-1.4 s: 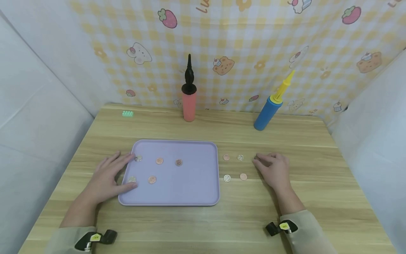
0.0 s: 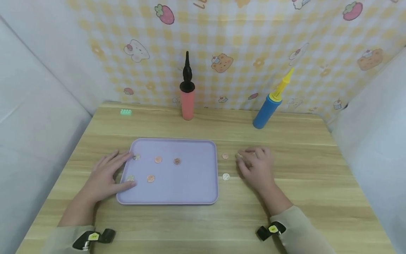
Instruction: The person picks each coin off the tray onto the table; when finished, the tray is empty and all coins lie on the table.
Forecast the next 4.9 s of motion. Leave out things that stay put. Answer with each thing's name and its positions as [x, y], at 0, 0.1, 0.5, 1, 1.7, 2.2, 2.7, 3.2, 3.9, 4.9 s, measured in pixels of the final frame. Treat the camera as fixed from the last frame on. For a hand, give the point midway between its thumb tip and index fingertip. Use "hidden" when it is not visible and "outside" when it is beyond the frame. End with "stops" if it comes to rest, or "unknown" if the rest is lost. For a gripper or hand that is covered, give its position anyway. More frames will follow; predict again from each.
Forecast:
dark copper coin: [177, 162] [177, 162] [177, 162] [177, 162] [180, 165] [183, 168] [184, 169] [183, 173] [187, 163] [196, 161]
right hand: [237, 156] [232, 157] [210, 160] [187, 161] [177, 167] [181, 169] [182, 170] [180, 175] [182, 164] [191, 162]

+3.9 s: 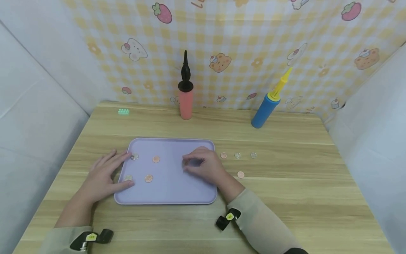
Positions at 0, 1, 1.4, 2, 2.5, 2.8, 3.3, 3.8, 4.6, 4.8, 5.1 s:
dark copper coin: [185, 163] [193, 161] [214, 165] [236, 166] [256, 173] [257, 172] [256, 173] [256, 173] hidden hidden hidden
right hand: [180, 164] [189, 162] [208, 167] [231, 169] [252, 174] [254, 174] [254, 176] [254, 177] [253, 174] [246, 174] [232, 176]

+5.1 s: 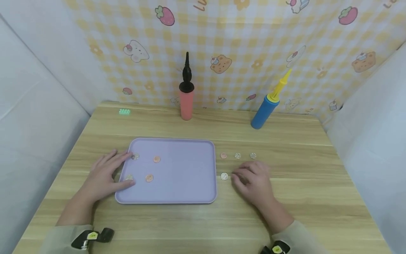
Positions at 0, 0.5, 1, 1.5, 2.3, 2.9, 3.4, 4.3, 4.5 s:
bright copper coin: [149, 178] [149, 178] [149, 178] [148, 180] [149, 186] [151, 179] [153, 179] [176, 182] [180, 182]
right hand: [232, 175] [193, 177] [161, 182] [145, 182] [144, 187] [145, 180] [146, 180] [169, 186] [174, 186]

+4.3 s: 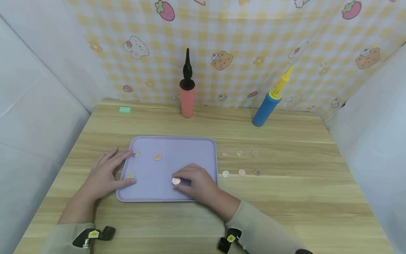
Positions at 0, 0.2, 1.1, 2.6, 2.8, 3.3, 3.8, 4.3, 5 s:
bright copper coin: [176, 181] [180, 180] [221, 167] [266, 154] stops
right hand: [170, 184] [175, 184] [216, 169] [266, 154] [266, 154] [266, 152] [237, 148] [192, 155] [153, 166]

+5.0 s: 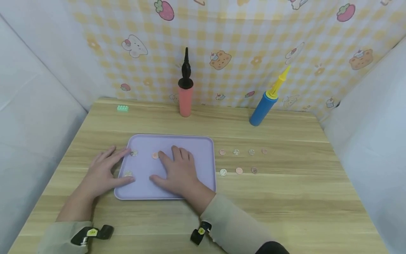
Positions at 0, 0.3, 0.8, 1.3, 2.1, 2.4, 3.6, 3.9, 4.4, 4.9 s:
bright copper coin: [155, 155] [155, 156] [156, 164] [154, 167] [158, 162] [159, 165] [209, 161] [229, 163] [258, 166] [268, 171]
right hand: [152, 165] [149, 162] [151, 166] [148, 169] [151, 161] [153, 166] [203, 163] [222, 165] [253, 169] [264, 173]

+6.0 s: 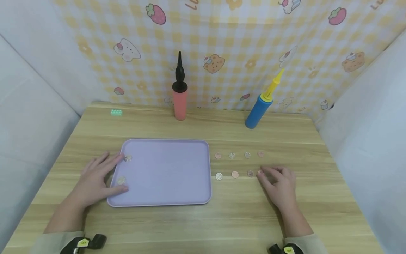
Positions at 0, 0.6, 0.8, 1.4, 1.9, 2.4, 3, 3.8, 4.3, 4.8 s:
pale gold coin: [121, 180] [121, 180] [121, 180] [121, 180] [121, 180] [121, 179] [128, 184] [130, 180] [130, 176] [131, 182]
right hand: [259, 173] [235, 177] [220, 181] [184, 184] [147, 193] [119, 184] [122, 184] [121, 184] [123, 179] [123, 185]

